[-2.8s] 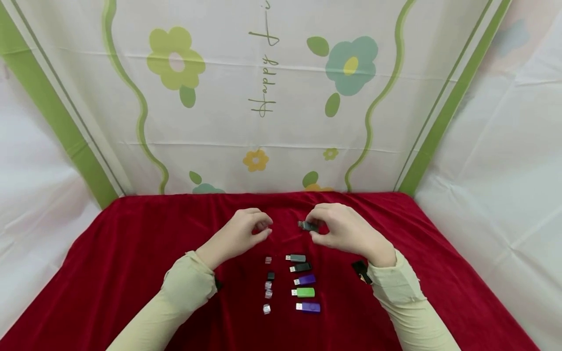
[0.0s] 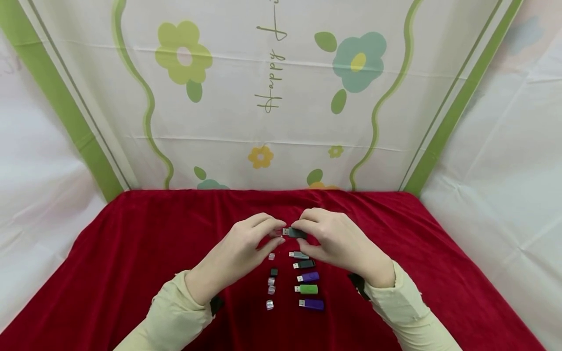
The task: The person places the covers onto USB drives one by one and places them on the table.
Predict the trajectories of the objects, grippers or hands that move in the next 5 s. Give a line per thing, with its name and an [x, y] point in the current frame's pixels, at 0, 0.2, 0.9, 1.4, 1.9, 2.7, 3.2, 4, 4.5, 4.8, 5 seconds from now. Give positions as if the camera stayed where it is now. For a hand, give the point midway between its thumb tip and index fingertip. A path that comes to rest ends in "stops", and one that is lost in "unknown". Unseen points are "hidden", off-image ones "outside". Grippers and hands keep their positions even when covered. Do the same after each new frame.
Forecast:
gray USB drive: [295, 233] [294, 234] [292, 236] [291, 235] [290, 235] [287, 233] [286, 232] [285, 234] [284, 242] [291, 237] [296, 234]
clear USB cap: [277, 232] [276, 233] [279, 235] [280, 235] [279, 235] [278, 235] [279, 234] [278, 236] [275, 243] [282, 238] [288, 235]
left hand: [283, 239] [284, 240] [284, 242] [281, 240] [280, 241] [279, 242] [278, 241] [277, 245] [274, 253] [270, 253] [269, 254]
right hand: [300, 239] [299, 239] [297, 242] [296, 240] [293, 241] [292, 235] [294, 234] [294, 237] [287, 249] [295, 243] [298, 239]

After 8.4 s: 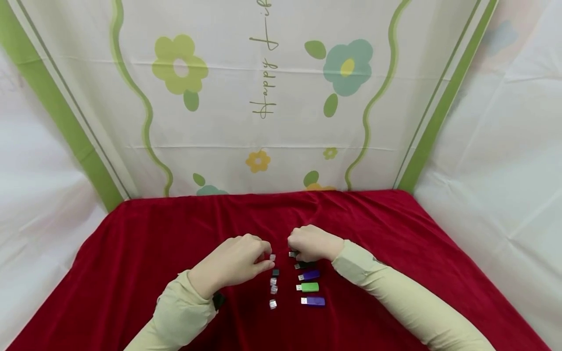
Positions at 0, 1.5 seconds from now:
dark gray USB drive: [296, 254] [307, 231]
right hand: [299, 258] [308, 238]

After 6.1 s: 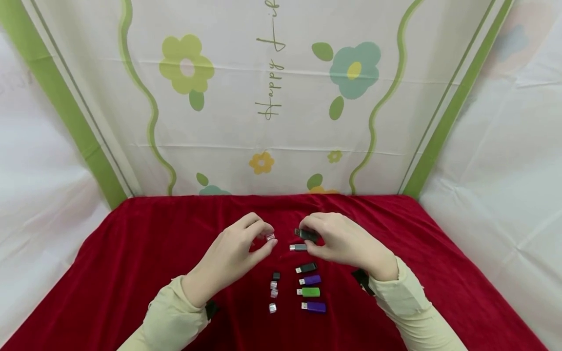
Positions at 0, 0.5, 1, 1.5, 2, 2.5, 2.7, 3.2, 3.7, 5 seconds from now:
dark gray USB drive: [307, 235] [306, 236] [305, 238] [302, 240] [300, 242] [298, 245] [298, 246] [298, 247] stops
clear USB cap: [270, 237] [277, 241] [278, 243] [280, 243] [281, 243] [281, 245] [281, 245] [282, 247] stops
left hand: [271, 243] [279, 246] [281, 249] [283, 250] [283, 250] stops
right hand: [307, 241] [305, 242] [304, 244] [301, 246] [299, 249] [297, 252] [297, 253] stops

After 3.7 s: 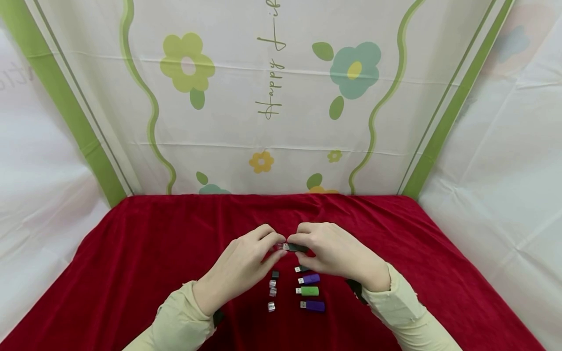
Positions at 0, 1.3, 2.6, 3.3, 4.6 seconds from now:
clear USB cap: [282, 247] [283, 247] [282, 244] [283, 245] [289, 237]
right hand: [295, 255] [294, 254] [297, 250] [294, 252] [300, 243]

